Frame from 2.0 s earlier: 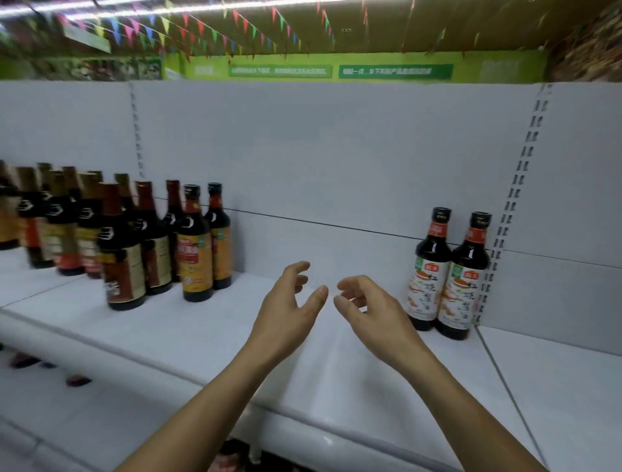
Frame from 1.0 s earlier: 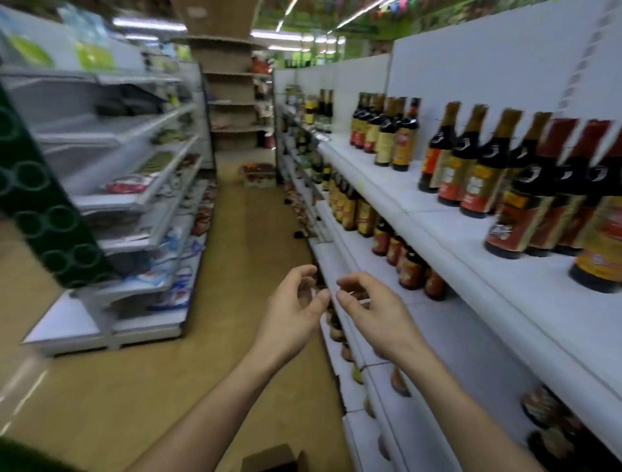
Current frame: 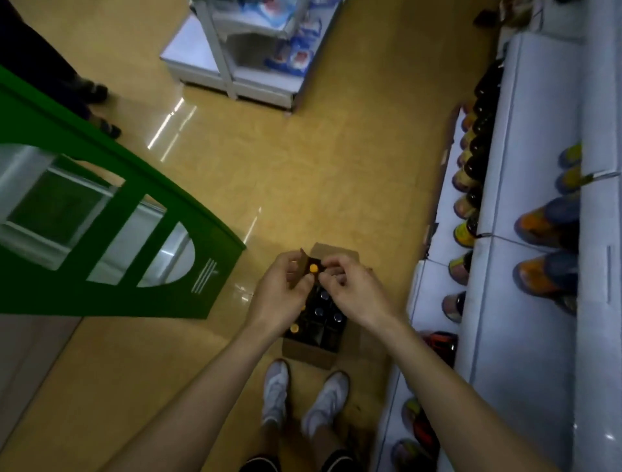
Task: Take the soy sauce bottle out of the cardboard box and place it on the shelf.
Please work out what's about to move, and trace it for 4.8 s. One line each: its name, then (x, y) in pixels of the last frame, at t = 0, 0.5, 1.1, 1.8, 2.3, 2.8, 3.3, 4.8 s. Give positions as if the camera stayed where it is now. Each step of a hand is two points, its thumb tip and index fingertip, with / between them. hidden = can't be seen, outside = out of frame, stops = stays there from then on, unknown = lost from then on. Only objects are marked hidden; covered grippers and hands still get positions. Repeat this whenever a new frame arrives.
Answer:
dark soy sauce bottle with white label: (336, 319) (336, 319) (336, 319) (337, 320) (337, 321) (340, 318) (355, 295) hidden
left hand: (309, 272)/(300, 251) (302, 325)/(296, 306) (321, 334)/(317, 317) (321, 332)/(319, 318) (335, 337)/(332, 305) (350, 339)/(349, 296) (376, 338)/(372, 267) unknown
right hand: (321, 270)/(322, 259) (317, 318)/(318, 309) (330, 324)/(335, 311) (331, 319)/(332, 314) (336, 319)/(336, 311) (335, 312)/(337, 304) (326, 259)/(373, 278) unknown

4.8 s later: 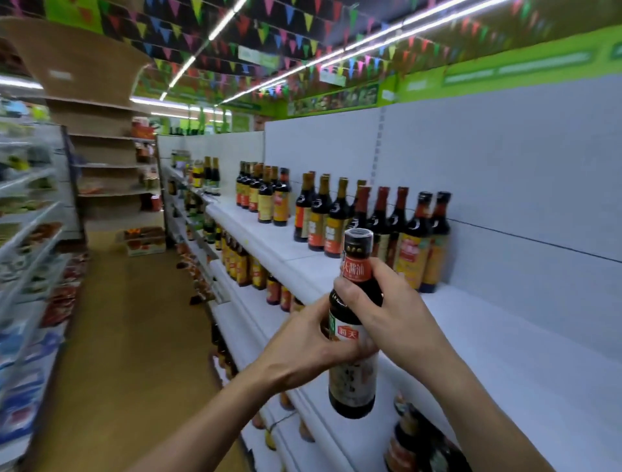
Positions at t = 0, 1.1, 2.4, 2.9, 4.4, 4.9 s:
dark soy sauce bottle with white label: (354, 326) outside outside outside outside outside
left hand: (372, 337)/(367, 300) outside outside outside outside outside
right hand: (337, 278)/(340, 275) outside outside outside outside outside

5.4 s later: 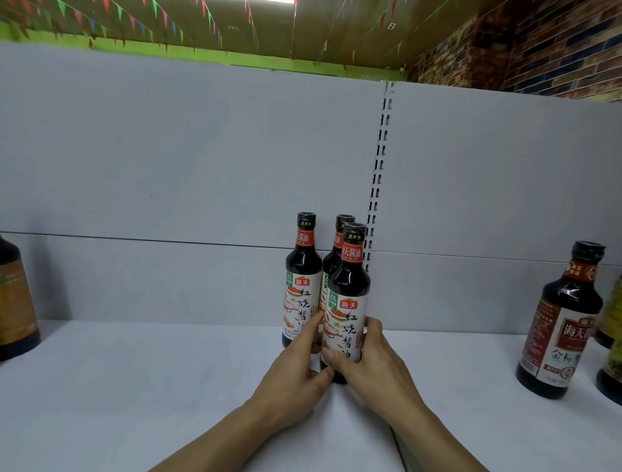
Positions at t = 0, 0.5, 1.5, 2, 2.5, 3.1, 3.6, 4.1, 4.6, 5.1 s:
left hand: (334, 363)/(329, 305) (308, 320)/(294, 277) unknown
right hand: (325, 348)/(353, 321) (323, 333)/(333, 336) unknown

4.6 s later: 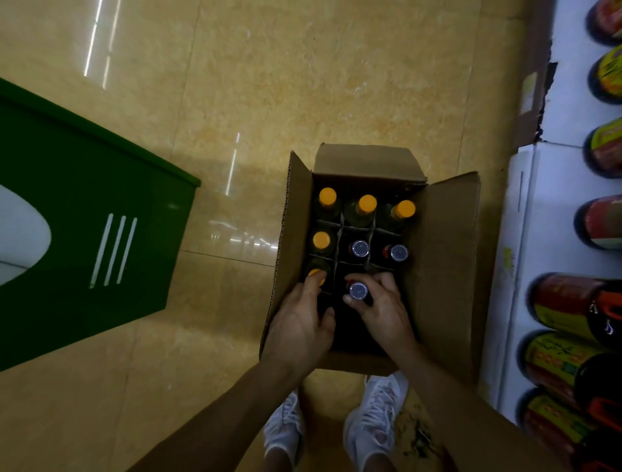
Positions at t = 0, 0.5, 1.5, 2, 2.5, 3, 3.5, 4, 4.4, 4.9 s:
dark soy sauce bottle with white label: (357, 292) (395, 316) hidden hidden hidden hidden hidden hidden hidden hidden
left hand: (328, 303)/(322, 262) (386, 327)/(362, 257) unknown
right hand: (347, 297)/(347, 278) (376, 313)/(373, 274) unknown

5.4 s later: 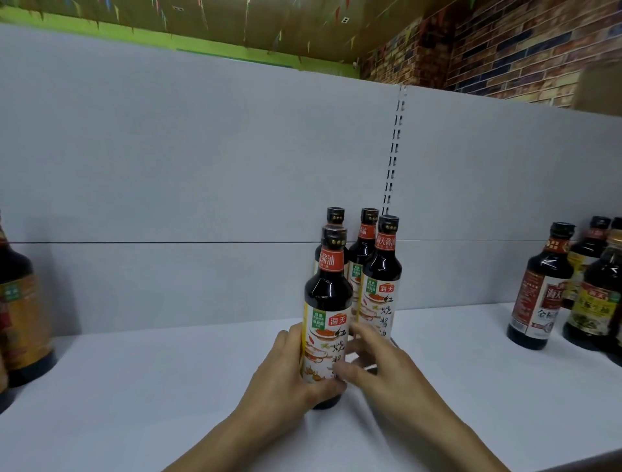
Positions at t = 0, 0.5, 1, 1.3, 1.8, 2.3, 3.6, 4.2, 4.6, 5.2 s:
dark soy sauce bottle with white label: (327, 319) (335, 304) (339, 295) (340, 292) (343, 290) (346, 290) (345, 290) (346, 291) (344, 292) (351, 293)
left hand: (348, 382)/(327, 325) (350, 357)/(327, 310) (351, 340)/(325, 305) (350, 336)/(325, 305) (353, 337)/(325, 302) (354, 337)/(325, 303) (346, 336)/(330, 303) (346, 336)/(333, 304) (345, 337)/(329, 303) (353, 326)/(317, 279)
right hand: (334, 359)/(335, 321) (381, 348)/(387, 347) (377, 336)/(380, 306) (372, 336)/(378, 310) (370, 338)/(376, 309) (370, 339)/(379, 305) (369, 343)/(376, 311) (367, 343)/(377, 314) (366, 344)/(377, 315) (376, 336)/(383, 298)

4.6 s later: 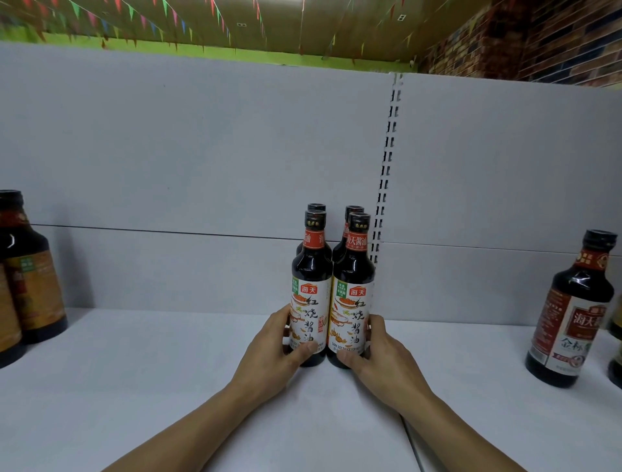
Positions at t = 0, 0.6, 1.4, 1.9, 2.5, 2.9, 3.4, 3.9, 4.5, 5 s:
dark soy sauce bottle with white label: (351, 293) (349, 293) (291, 358) hidden hidden hidden hidden hidden hidden hidden
dark soy sauce bottle with white label: (310, 291) (308, 292) (245, 340) hidden hidden hidden hidden hidden hidden hidden
left hand: (315, 340)/(303, 302) (317, 328)/(290, 277) outside unknown
right hand: (337, 350)/(358, 321) (344, 343)/(363, 303) outside unknown

